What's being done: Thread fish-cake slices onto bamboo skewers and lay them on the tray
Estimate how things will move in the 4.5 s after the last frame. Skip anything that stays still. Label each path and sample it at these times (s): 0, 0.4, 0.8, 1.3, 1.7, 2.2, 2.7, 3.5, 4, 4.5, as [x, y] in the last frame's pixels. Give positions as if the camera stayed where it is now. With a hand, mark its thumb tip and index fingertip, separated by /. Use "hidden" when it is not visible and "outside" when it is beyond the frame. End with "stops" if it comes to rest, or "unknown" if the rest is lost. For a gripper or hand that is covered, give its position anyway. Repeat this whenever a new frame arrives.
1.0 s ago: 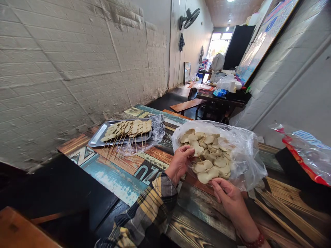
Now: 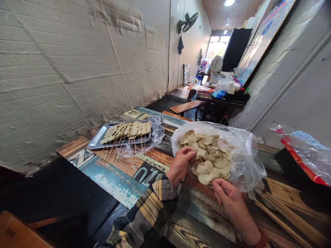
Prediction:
pale fish-cake slice: [200, 153] [201, 155] [202, 155] [205, 157] [207, 156] [207, 157] [206, 157] [206, 157] [201, 154] [202, 155]
left hand: [198, 152]/[193, 152] [199, 154]/[196, 153] [200, 155]/[197, 155] [203, 156]/[200, 156] [205, 158]/[201, 157] [204, 157]/[202, 158] [205, 157]/[204, 156] [205, 156]/[204, 159] [201, 152]/[199, 155] [204, 155]/[202, 156]
right hand: [212, 182]/[211, 191] [213, 182]/[211, 191] [213, 182]/[211, 190] [215, 180]/[212, 187] [215, 179]/[214, 187] [214, 181]/[212, 189] [213, 182]/[210, 188] [214, 181]/[211, 189] [211, 183]/[206, 183] [213, 182]/[207, 181]

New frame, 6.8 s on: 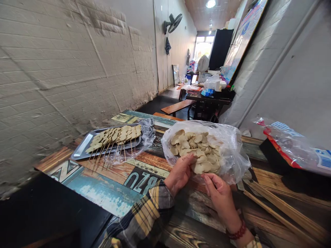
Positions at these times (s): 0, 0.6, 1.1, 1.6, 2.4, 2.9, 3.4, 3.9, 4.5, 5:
bamboo skewer with fish-cake slices: [202, 166] [206, 166] [212, 161] [221, 159] [217, 159] stops
pale fish-cake slice: [200, 155] [203, 158] [209, 148] [218, 151] [216, 146] stops
pale fish-cake slice: hidden hidden hidden [190, 153] [198, 155] [186, 149] [188, 145] [193, 148] [196, 153] [194, 155]
left hand: [196, 155]/[199, 156] [203, 163]/[201, 158] [186, 147]/[185, 148] [189, 156]/[190, 158] [197, 157]/[193, 158] [185, 154]/[184, 150] [195, 155]/[194, 155] [193, 156]/[195, 158] [191, 158]/[193, 154] [190, 164]/[194, 164]
right hand: [204, 176]/[201, 181] [205, 175]/[203, 181] [217, 171]/[212, 174] [224, 169]/[218, 168] stops

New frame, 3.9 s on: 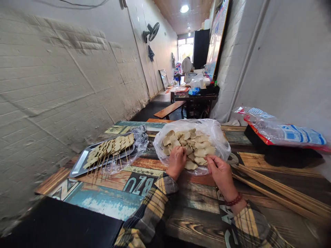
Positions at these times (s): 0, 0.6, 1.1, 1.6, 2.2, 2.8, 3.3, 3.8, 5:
bamboo skewer with fish-cake slices: [204, 151] [204, 151] [204, 152] [204, 152] [204, 152] [195, 157] [190, 164] stops
pale fish-cake slice: [201, 140] [201, 140] [200, 140] [200, 141] [200, 141] [191, 146] [184, 154] stops
pale fish-cake slice: [183, 146] [187, 150] [184, 152] [179, 152] [169, 151] [173, 148] [172, 151] [168, 151] [174, 154]
left hand: [184, 153]/[186, 155] [183, 156]/[184, 152] [182, 161]/[186, 161] [174, 156]/[175, 155] [166, 155]/[167, 151] [171, 150]/[169, 150] [173, 152]/[170, 153] [171, 151]/[166, 149] [172, 152]/[171, 152]

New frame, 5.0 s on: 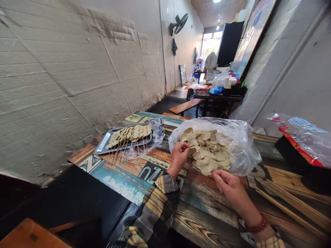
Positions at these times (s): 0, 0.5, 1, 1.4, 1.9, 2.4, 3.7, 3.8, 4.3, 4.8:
left hand: [189, 148]/[188, 148] [188, 153]/[191, 156] [189, 145]/[186, 145] [189, 146]/[186, 145] stops

